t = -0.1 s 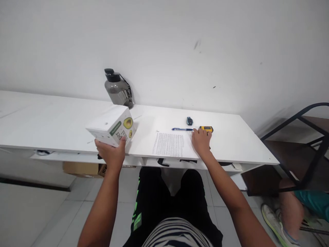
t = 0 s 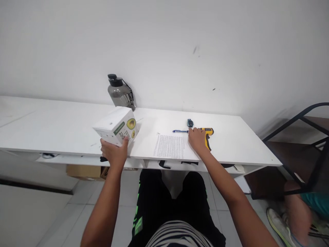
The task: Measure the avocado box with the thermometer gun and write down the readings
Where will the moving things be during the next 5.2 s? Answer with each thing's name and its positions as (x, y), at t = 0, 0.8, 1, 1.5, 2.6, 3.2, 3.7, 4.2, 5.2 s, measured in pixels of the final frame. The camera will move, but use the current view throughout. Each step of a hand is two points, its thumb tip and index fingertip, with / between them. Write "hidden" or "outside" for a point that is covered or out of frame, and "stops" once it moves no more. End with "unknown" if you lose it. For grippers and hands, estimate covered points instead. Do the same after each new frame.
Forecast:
blue pen: (181, 131) (194, 146) (196, 148) stops
left hand: (128, 140)/(100, 139) (192, 168)/(191, 157) (192, 167)/(192, 156) (191, 166)/(191, 157) (189, 167)/(191, 157) (188, 167)/(191, 157) (188, 166)/(191, 157) (187, 166)/(191, 157) (190, 167)/(191, 157)
right hand: (191, 134)/(190, 130) (192, 140)/(191, 140) (189, 141)/(187, 142) (187, 142)/(189, 150) (188, 143)/(188, 149) (188, 143)/(189, 150) (189, 142)/(191, 150) (188, 142)/(190, 150) (189, 141)/(187, 147)

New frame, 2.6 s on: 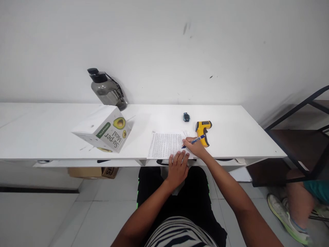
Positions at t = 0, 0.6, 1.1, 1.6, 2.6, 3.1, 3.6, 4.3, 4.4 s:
blue pen: (194, 142) (194, 142) (195, 142) (195, 141) (194, 143) (193, 143) (195, 143) (187, 141) (183, 140)
right hand: (183, 140)/(184, 147) (184, 140)/(185, 148) (184, 140)/(187, 147) (184, 139)/(187, 147) (184, 138)/(183, 144) (184, 137)/(182, 142) (183, 138)/(182, 139) (188, 137)/(186, 129) (187, 137)/(185, 129)

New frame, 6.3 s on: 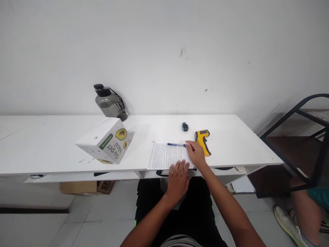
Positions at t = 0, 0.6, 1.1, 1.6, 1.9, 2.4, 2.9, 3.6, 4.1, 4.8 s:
white avocado Super Meal box: (105, 141) (105, 141) (106, 139) (107, 140) (108, 141) (109, 142) (109, 143) (108, 143) (120, 156) (147, 167)
yellow thermometer gun: (202, 139) (202, 136) (201, 135) (205, 136) (207, 135) (215, 150) (216, 150) (216, 150) (199, 158) (176, 188)
left hand: (187, 174)/(188, 163) (186, 168)/(181, 154) (123, 151)/(91, 157) unknown
right hand: (187, 144)/(184, 142) (196, 141)/(206, 134) (198, 144)/(204, 136) (200, 144)/(208, 136) (200, 143)/(210, 136) (199, 154)/(214, 149) (200, 155)/(215, 150) (200, 155)/(215, 150) (193, 171)/(194, 161) (180, 213)/(174, 201)

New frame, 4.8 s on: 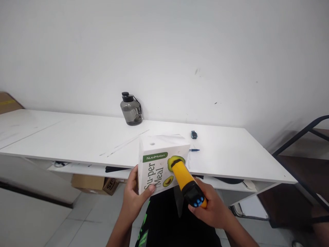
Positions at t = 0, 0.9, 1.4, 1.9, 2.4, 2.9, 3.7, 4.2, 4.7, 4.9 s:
white avocado Super Meal box: (162, 163) (148, 152) (134, 144) (134, 144) (133, 144) (134, 138) stops
yellow thermometer gun: (188, 183) (197, 177) (196, 169) (196, 169) (196, 167) (215, 149) (207, 143) stops
blue pen: (194, 150) (194, 150) (194, 150) (194, 150) (194, 150) (194, 150) (185, 148) (195, 138) (200, 154) (197, 153)
left hand: (153, 183)/(140, 165) (147, 167)/(132, 157) (143, 158)/(124, 156) (144, 159)/(125, 156) (143, 159)/(123, 157) (142, 151)/(122, 151) (141, 152)/(122, 151) (189, 183)/(189, 170) (188, 179)/(186, 166) (188, 178)/(185, 166)
right hand: (190, 206)/(185, 194) (190, 192)/(191, 181) (191, 178)/(194, 170) (190, 179)/(192, 171) (191, 177)/(193, 169) (213, 157)/(220, 149) (194, 150)/(192, 147) (195, 146)/(194, 148) (191, 154)/(189, 155) (187, 152)/(189, 160)

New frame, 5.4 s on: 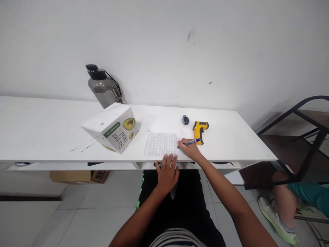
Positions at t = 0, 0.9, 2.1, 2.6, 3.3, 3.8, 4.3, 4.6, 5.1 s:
blue pen: (189, 143) (189, 143) (189, 143) (189, 142) (188, 146) (170, 138) stops
right hand: (178, 142)/(181, 148) (179, 142)/(182, 149) (180, 141)/(183, 148) (180, 141)/(182, 149) (178, 140)/(178, 139) (181, 141)/(179, 134) (180, 139)/(181, 130) (180, 140)/(179, 132) (179, 139)/(179, 133)

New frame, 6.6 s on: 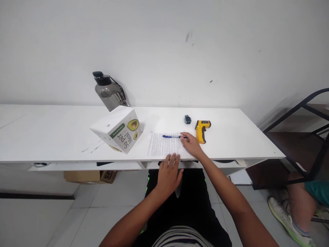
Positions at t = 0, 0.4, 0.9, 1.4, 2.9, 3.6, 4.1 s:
left hand: (181, 168)/(180, 155) (181, 167)/(179, 155) (180, 168)/(179, 154) (183, 171)/(180, 155) (179, 164)/(179, 155) (180, 165)/(179, 155) (175, 168)/(173, 158)
right hand: (181, 138)/(180, 133) (181, 138)/(180, 134) (181, 138)/(180, 134) (181, 138)/(180, 134) (182, 138)/(180, 135) (190, 135)/(188, 132) (198, 131)/(205, 127)

